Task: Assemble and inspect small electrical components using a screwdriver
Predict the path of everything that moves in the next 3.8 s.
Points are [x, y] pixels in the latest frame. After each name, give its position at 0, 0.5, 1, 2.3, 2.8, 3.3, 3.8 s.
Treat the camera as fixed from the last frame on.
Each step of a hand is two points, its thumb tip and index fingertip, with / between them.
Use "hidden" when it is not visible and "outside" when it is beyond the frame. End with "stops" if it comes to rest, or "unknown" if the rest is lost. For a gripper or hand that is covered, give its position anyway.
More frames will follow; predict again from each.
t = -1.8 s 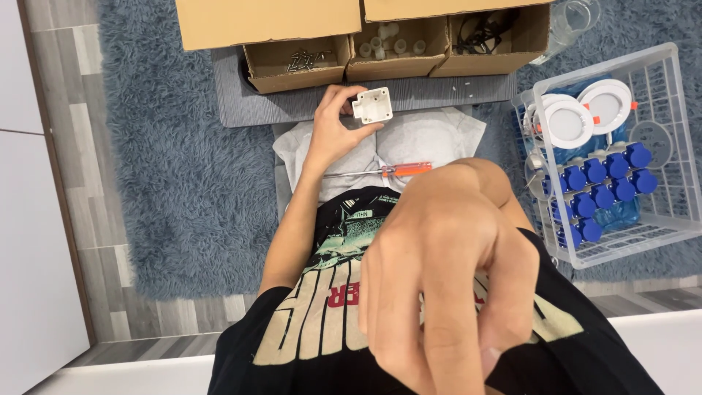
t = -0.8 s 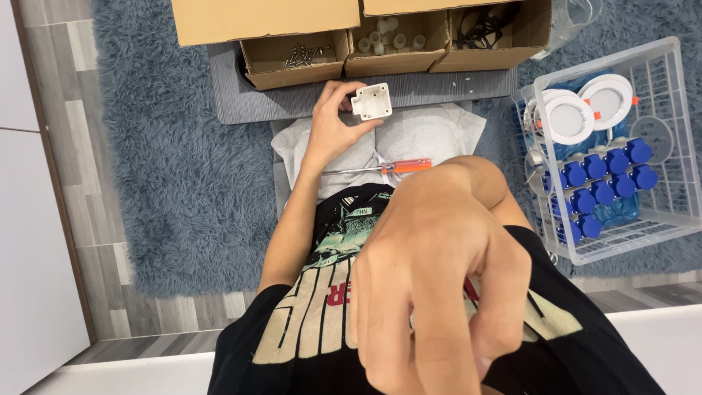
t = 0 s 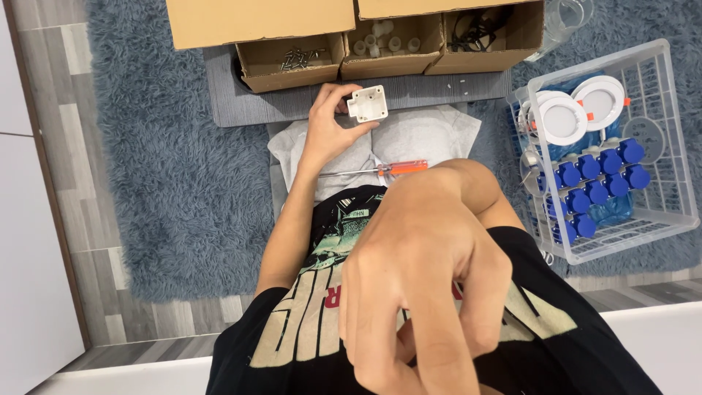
white plastic socket housing: [369, 104] [368, 103] [375, 90] [359, 106] [358, 110] [368, 102] [369, 103]
left hand: [376, 126]/[360, 89] [376, 125]/[359, 88] [365, 117]/[360, 92] [367, 124]/[357, 91] [372, 128]/[361, 84] [378, 122]/[367, 87] [378, 122]/[367, 86]
right hand: [407, 309]/[407, 347] [410, 345]/[410, 388] [352, 137]/[346, 141] [371, 97]/[365, 86] [395, 82]/[392, 79] [390, 86]/[387, 80] [387, 88]/[384, 84]

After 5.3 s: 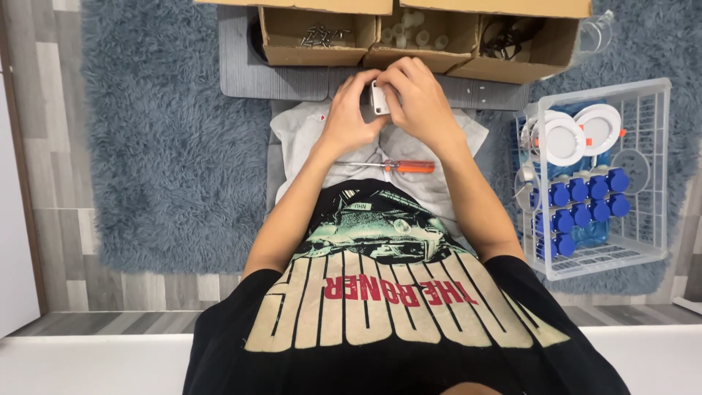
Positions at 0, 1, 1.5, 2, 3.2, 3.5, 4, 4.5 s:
white plastic socket housing: [381, 98] [380, 99] [381, 99] [381, 99] [388, 103] [389, 104] [368, 124] [389, 133]
left hand: [384, 118]/[379, 76] [392, 121]/[380, 76] [393, 122]/[381, 76] [392, 122]/[381, 76] [388, 123]/[383, 84] [389, 124]/[384, 86] [363, 119]/[372, 100] [392, 158]/[386, 121]
right hand: [386, 87]/[382, 83] [385, 85]/[383, 86] [386, 85]/[385, 89] [388, 84]/[385, 88] [405, 115]/[402, 105] [403, 119]/[397, 115] [409, 92]/[406, 87] [410, 127]/[393, 105]

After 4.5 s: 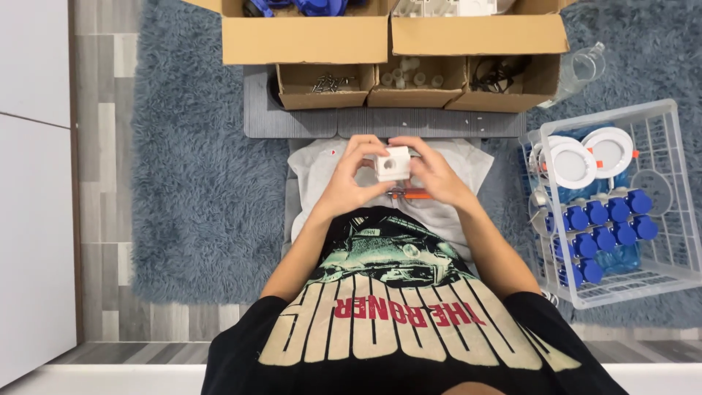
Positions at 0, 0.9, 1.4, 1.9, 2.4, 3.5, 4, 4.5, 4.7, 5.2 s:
white plastic socket housing: [393, 163] [387, 164] [389, 165] [388, 171] [389, 169] [408, 137] hidden hidden hidden hidden
left hand: [396, 186]/[388, 153] [374, 163]/[386, 143] [385, 180]/[384, 142] [375, 172]/[388, 149] [383, 182]/[382, 143] [385, 183]/[378, 142] [401, 203]/[404, 182] stops
right hand: [412, 157]/[396, 139] [394, 186]/[394, 149] [394, 188]/[393, 152] [394, 192]/[393, 156] [395, 190]/[399, 145] [412, 161]/[415, 111] unknown

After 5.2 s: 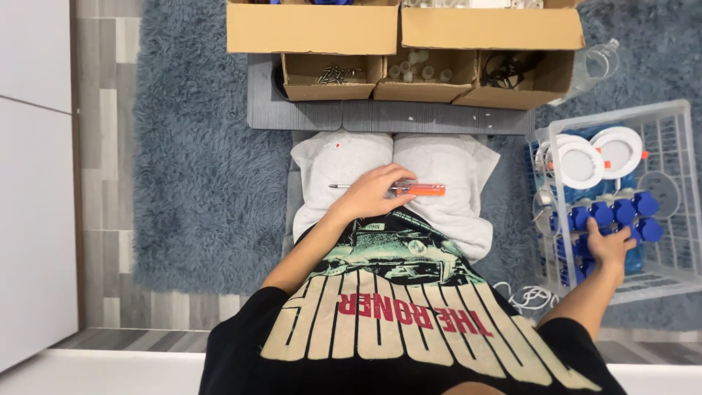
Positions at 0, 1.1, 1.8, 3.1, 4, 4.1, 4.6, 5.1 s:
white socket with blue cap: hidden [591, 270] [483, 175] [391, 121] stops
left hand: [411, 197]/[413, 178] [412, 197]/[412, 178] [420, 196]/[422, 163] [383, 129]/[390, 110] [392, 122]/[384, 119] [397, 122]/[379, 120] [383, 126]/[391, 114] [393, 124]/[382, 119]
right hand: [590, 220]/[630, 228] [586, 266]/[594, 257] [493, 186]/[486, 160] [435, 130]/[433, 122] [384, 139]/[396, 109] stops

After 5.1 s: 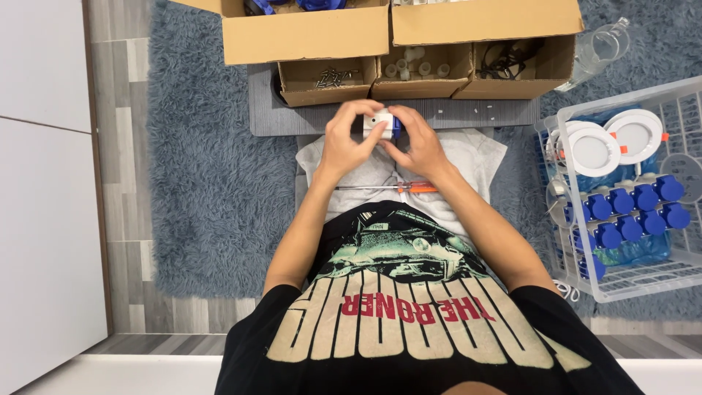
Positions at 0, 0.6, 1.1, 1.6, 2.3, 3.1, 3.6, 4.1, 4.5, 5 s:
orange-handled screwdriver: [395, 188] [395, 188] [395, 188] [395, 188] [395, 188] [394, 187] [459, 153] stops
left hand: [385, 123]/[374, 119] [388, 122]/[375, 111] [372, 124]/[382, 111] [386, 118]/[383, 110] [411, 122]/[400, 112] [397, 133]/[390, 115] stops
right hand: [380, 140]/[389, 109] [380, 141]/[388, 109] [380, 141]/[389, 108] [379, 141]/[388, 109] [382, 141]/[391, 110] [417, 193]/[413, 180] [493, 157]/[489, 147] [502, 151]/[496, 145] [502, 152]/[497, 145] [494, 147]/[486, 147]

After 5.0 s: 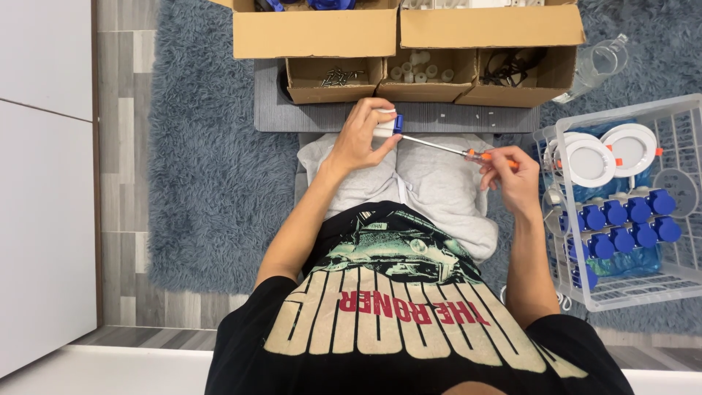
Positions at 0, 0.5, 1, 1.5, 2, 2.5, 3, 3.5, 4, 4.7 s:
orange-handled screwdriver: [464, 153] [462, 153] [463, 150] [463, 148] [467, 146] [470, 144] [469, 143] [477, 144] stops
left hand: [400, 136]/[395, 117] [398, 136]/[395, 117] [391, 140]/[394, 118] [392, 138]/[394, 118] [394, 138]/[395, 116] [397, 137]/[395, 115] [399, 135]/[396, 115] [401, 134]/[395, 114] [399, 126]/[404, 122] [396, 139]/[396, 101]
right hand: [496, 152]/[489, 152] [501, 147]/[487, 148] [502, 144]/[488, 144] [500, 139]/[488, 141] [505, 133]/[494, 143] [496, 145]/[496, 141] [497, 140]/[492, 131] [500, 150]/[506, 141] [507, 149]/[511, 140] [514, 152]/[514, 137]

